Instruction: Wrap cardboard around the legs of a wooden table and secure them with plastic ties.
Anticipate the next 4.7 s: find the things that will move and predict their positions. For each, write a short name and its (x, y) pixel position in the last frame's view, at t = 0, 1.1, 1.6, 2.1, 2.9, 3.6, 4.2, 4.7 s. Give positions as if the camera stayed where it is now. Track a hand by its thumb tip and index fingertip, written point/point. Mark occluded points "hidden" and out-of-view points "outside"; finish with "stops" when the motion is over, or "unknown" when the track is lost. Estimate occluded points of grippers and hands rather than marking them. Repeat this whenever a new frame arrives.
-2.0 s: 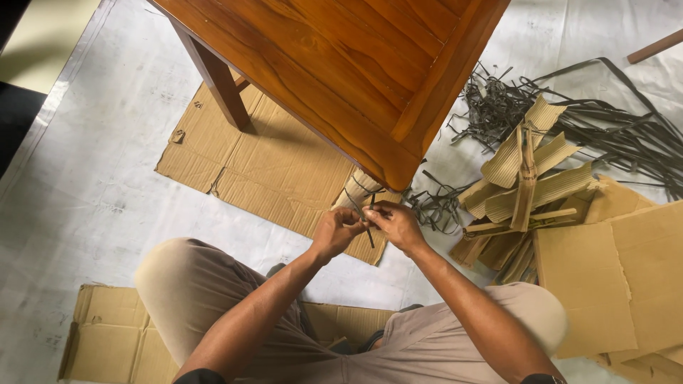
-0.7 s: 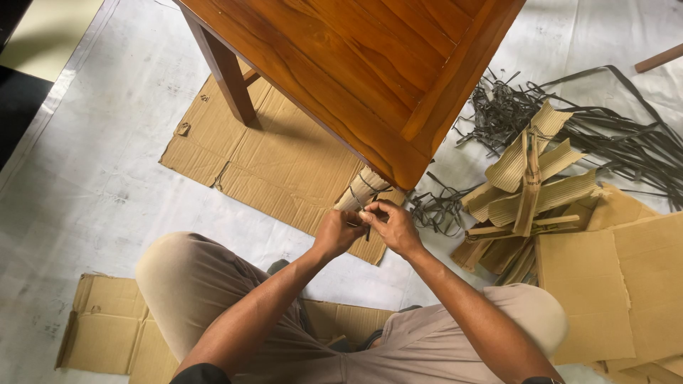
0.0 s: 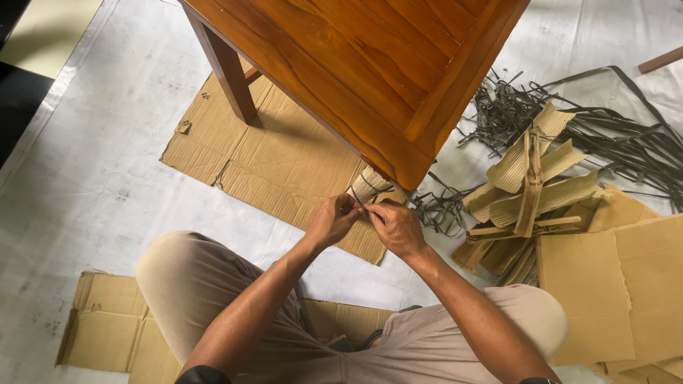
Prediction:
left hand: (361, 213)/(358, 212) (361, 202)/(361, 205) (363, 216)/(361, 211) (366, 218)/(361, 216) (353, 207)/(352, 207) (348, 204)/(349, 204) (360, 213)/(364, 214) (365, 212)/(362, 212)
right hand: (370, 212)/(364, 209) (372, 210)/(371, 206) (371, 214)/(365, 209) (373, 216)/(368, 212) (386, 198)/(390, 197) (390, 200)/(387, 194) (373, 206)/(370, 199) (372, 207)/(365, 204)

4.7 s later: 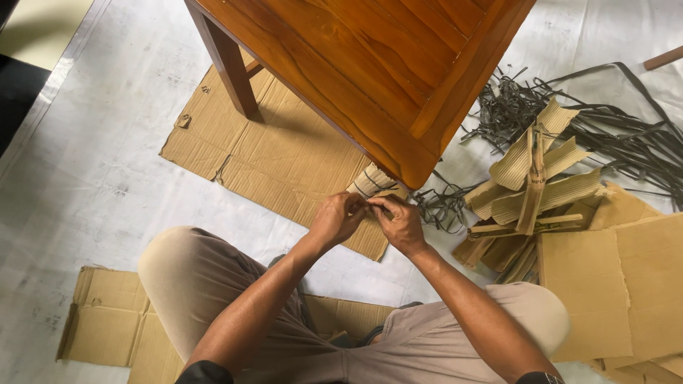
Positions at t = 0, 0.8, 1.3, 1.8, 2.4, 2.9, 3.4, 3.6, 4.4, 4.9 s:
right hand: (373, 206)/(366, 203) (373, 210)/(369, 207) (372, 210)/(370, 208) (372, 207)/(375, 204) (370, 213)/(366, 204) (369, 214)/(367, 207) (375, 203)/(380, 202) (381, 201)/(386, 200) (387, 194)/(395, 196) (378, 199)/(381, 202)

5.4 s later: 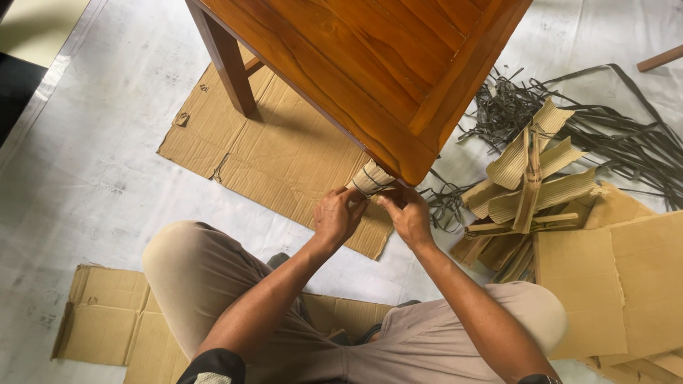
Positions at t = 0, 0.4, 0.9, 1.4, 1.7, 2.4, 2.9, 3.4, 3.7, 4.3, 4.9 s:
black plastic tie: hidden hidden hidden hidden hidden (409, 224) (383, 228) (384, 213) (376, 206) (359, 181) (348, 186)
left hand: (365, 205)/(362, 202) (364, 207)/(362, 204) (364, 207)/(362, 202) (362, 205)/(358, 202) (365, 202)/(359, 202) (365, 234)/(361, 232) (375, 231)/(384, 214) (368, 218)/(366, 217) (360, 208)/(359, 206) (348, 185)/(366, 160) (344, 180)/(346, 179)
right hand: (375, 199)/(385, 195) (380, 198)/(386, 195) (377, 196)/(382, 195) (380, 196)/(384, 195) (387, 192)/(390, 190) (403, 244)/(399, 235) (386, 233)/(386, 232) (400, 212)/(399, 207) (391, 208)/(392, 211) (380, 182)/(381, 190) (382, 187)/(380, 197)

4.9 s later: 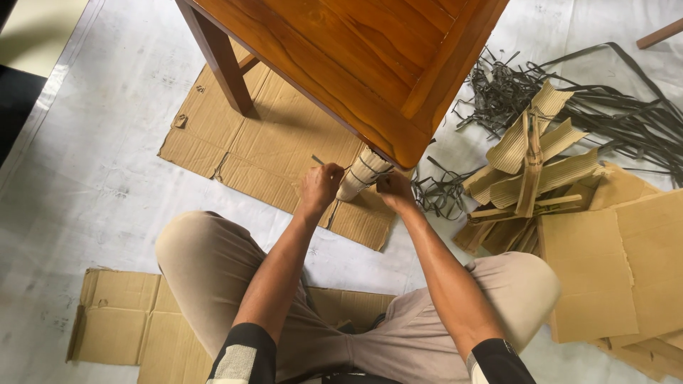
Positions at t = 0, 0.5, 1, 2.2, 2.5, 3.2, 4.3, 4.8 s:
black plastic tie: (346, 179) (352, 193) (354, 204) (356, 206) (355, 205) (353, 201) stops
left hand: (341, 174)/(343, 173) (338, 195)/(338, 191) (354, 199)/(351, 198) (362, 205)/(359, 202) (358, 212)/(357, 204) (352, 203)/(352, 210) (354, 198)/(353, 198) (352, 210)/(354, 198)
right hand: (379, 178)/(378, 189) (375, 195)/(374, 197) (357, 210)/(355, 210) (362, 217)/(363, 207) (365, 215)/(357, 201) (366, 213)/(355, 204) (362, 203)/(362, 199) (362, 209)/(356, 203)

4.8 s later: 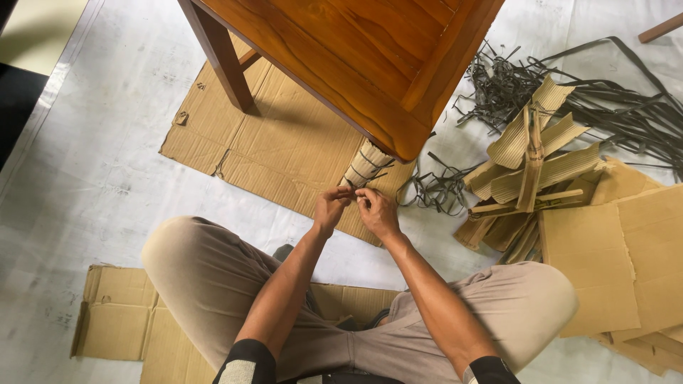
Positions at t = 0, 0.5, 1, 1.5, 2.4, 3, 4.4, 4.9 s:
left hand: (352, 201)/(354, 190) (354, 201)/(352, 198) (348, 196)/(348, 193) (341, 195)/(348, 192) (345, 197)/(354, 193) (362, 203)/(362, 198) (360, 205)/(359, 202) (359, 199)/(358, 202)
right hand: (361, 200)/(356, 195) (364, 200)/(361, 194) (370, 191)/(372, 188) (373, 191)/(374, 188) (370, 197)/(372, 196) (363, 205)/(363, 200) (360, 197)/(358, 193) (364, 197)/(356, 192)

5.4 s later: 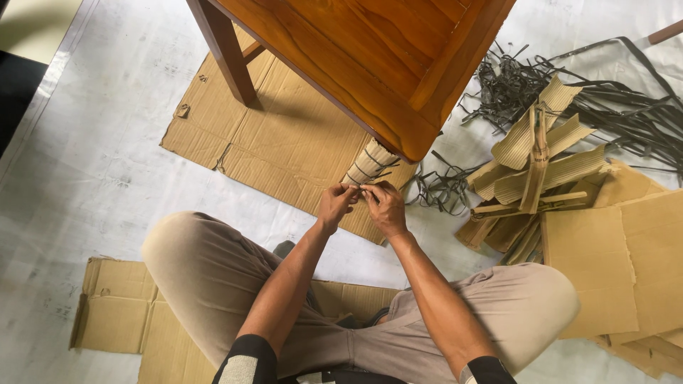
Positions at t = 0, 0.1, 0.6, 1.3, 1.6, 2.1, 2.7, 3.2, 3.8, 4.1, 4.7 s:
right hand: (364, 191)/(360, 188) (364, 191)/(360, 188) (363, 190)/(364, 188) (363, 193)/(360, 188) (361, 191)/(361, 189) (363, 190)/(362, 188) (363, 189)/(365, 187) (371, 183)/(374, 184) (376, 181)/(377, 183) (380, 178)/(382, 181) (389, 192)/(393, 193)

